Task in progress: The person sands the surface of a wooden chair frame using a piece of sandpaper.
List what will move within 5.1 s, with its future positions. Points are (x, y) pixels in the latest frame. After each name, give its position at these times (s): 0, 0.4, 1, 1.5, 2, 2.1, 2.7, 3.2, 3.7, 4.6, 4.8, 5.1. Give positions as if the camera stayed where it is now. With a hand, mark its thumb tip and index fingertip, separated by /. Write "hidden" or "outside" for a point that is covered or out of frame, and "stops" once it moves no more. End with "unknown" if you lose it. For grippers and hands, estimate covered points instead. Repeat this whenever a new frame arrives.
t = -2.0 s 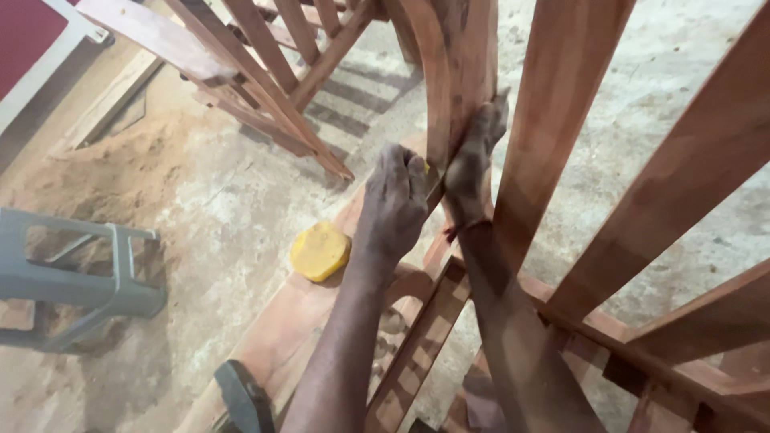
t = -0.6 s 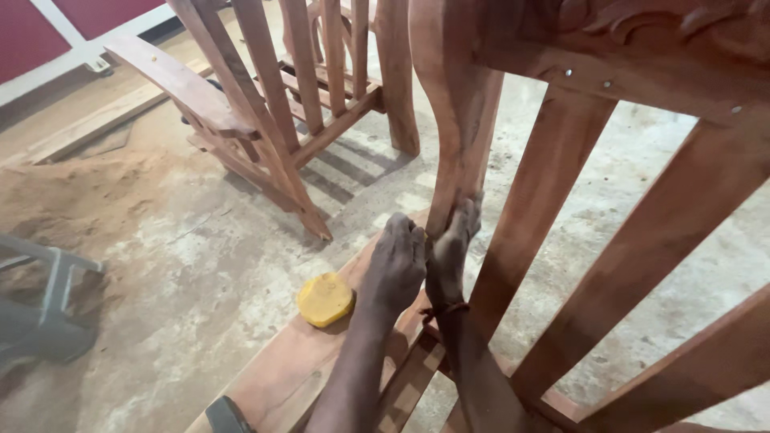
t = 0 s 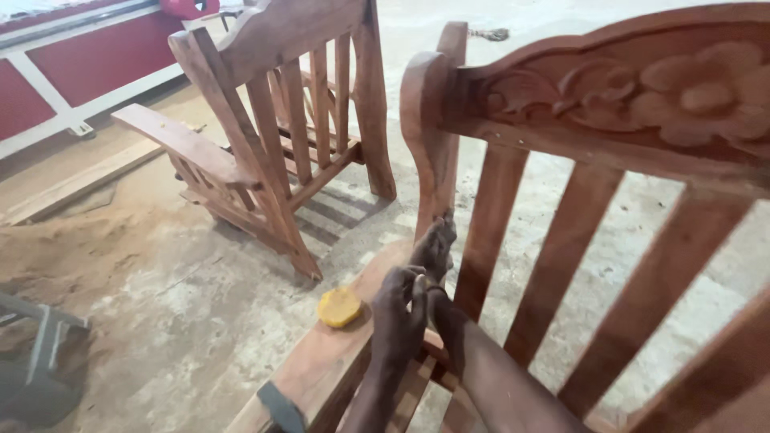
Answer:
small bit of yellow wax: hidden (380, 372) (483, 425) (509, 419) (520, 421) (522, 421) (511, 422) (520, 420) (521, 428) (516, 432) outside (509, 399)
left hand: (419, 276)/(418, 275) (372, 362)/(376, 371) (466, 411)/(481, 418) (498, 410)/(507, 418) (507, 410)/(514, 412) (508, 413)/(514, 413) (495, 410)/(505, 414) (515, 430)/(518, 419) outside/(513, 418) outside/(509, 429) outside/(493, 425) outside/(449, 416)
right hand: (428, 225)/(439, 214) (416, 319)/(406, 300) outside/(480, 417) (533, 432)/(507, 413) (536, 427)/(511, 413) (538, 425)/(512, 416) outside/(513, 424) (537, 432)/(528, 421) outside (525, 429)/outside (514, 430)/outside (516, 398)/(508, 399)

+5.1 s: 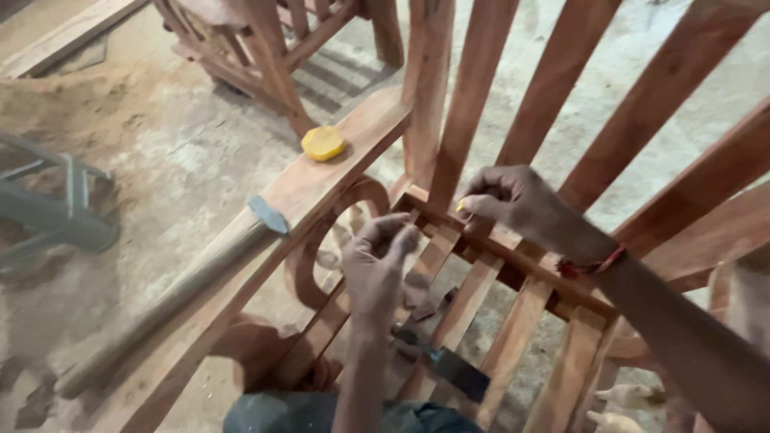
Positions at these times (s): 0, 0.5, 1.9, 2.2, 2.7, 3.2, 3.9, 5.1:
small bit of yellow wax: (461, 206) (410, 195) (377, 220) hidden hidden hidden hidden hidden
left hand: (412, 228)/(409, 216) (280, 201)/(276, 192) (360, 157)/(359, 152) (357, 166)/(355, 147) (352, 179)/(350, 153) (347, 177)/(347, 151) (348, 173)/(348, 154) (350, 172)/(351, 159)
right hand: (466, 203)/(461, 208) (416, 187)/(416, 193) (380, 216)/(383, 214) (381, 212)/(383, 211) (378, 210)/(379, 204) (377, 208)/(377, 210) (378, 213)/(377, 203) (379, 212)/(380, 204)

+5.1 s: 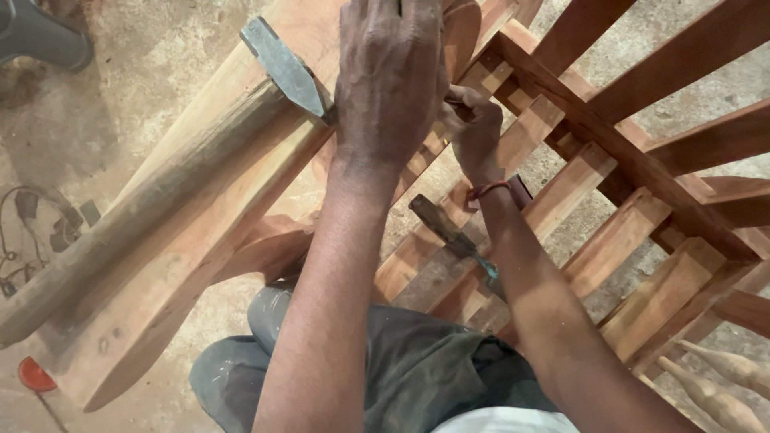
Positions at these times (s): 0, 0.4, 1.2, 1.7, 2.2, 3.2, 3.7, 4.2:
left hand: (420, 22)/outside (429, 27)/outside (422, 29)/outside (426, 27)/outside (434, 19)/(430, 4) (432, 11)/outside outside (436, 0)/outside

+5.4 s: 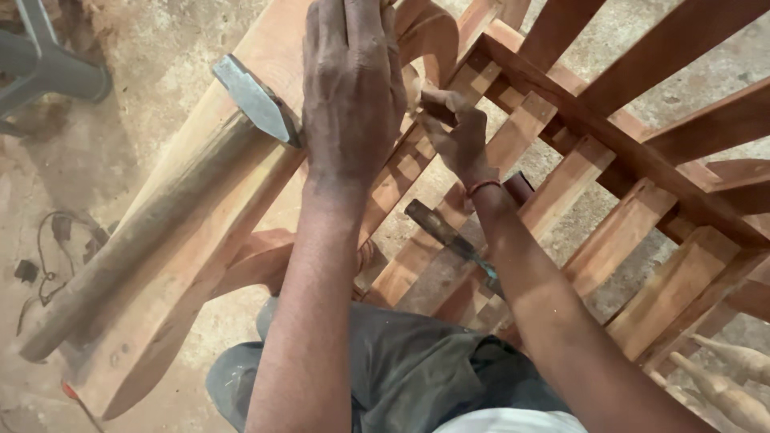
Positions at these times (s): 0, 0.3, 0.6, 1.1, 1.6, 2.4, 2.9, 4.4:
torn pinkish sandpaper piece: (483, 186) (483, 186) (483, 186) (483, 186) (483, 186) (483, 186) (483, 186) (482, 168)
left hand: (385, 17)/outside (383, 19)/outside (379, 18)/outside (376, 21)/outside (367, 20)/outside (362, 25)/(367, 21) (404, 247)/(402, 238) (404, 252)/(416, 246)
right hand: (419, 115)/(424, 94) (429, 109)/(430, 100) (415, 112)/(421, 104) (419, 105)/(424, 100) (437, 134)/(440, 132) (473, 148)/(469, 153) (464, 177)/(459, 176) (488, 205)/(494, 203)

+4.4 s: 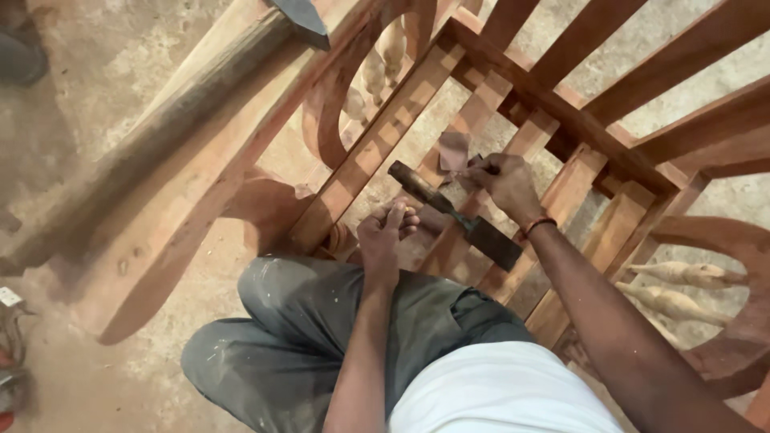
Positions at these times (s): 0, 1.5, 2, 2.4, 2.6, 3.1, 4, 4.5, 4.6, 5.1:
wide chisel with wooden handle: (456, 215) (452, 218) (537, 185) (552, 197) (560, 197) (555, 174) stops
torn pinkish sandpaper piece: (455, 154) (330, 195) (339, 185) (345, 183) (345, 182) (346, 179) (341, 176) stops
left hand: (397, 205)/(407, 202) (336, 205)/(338, 210) (336, 199)/(342, 194) (337, 196)/(343, 190) (337, 195)/(342, 190) (337, 193)/(341, 187) (362, 193)/(366, 191) stops
right hand: (471, 169)/(475, 170) (449, 227)/(456, 221) (523, 192)/(543, 196) (543, 201)/(560, 203) (556, 204)/(570, 203) (550, 168)/(564, 173) (421, 120)/(419, 122) stops

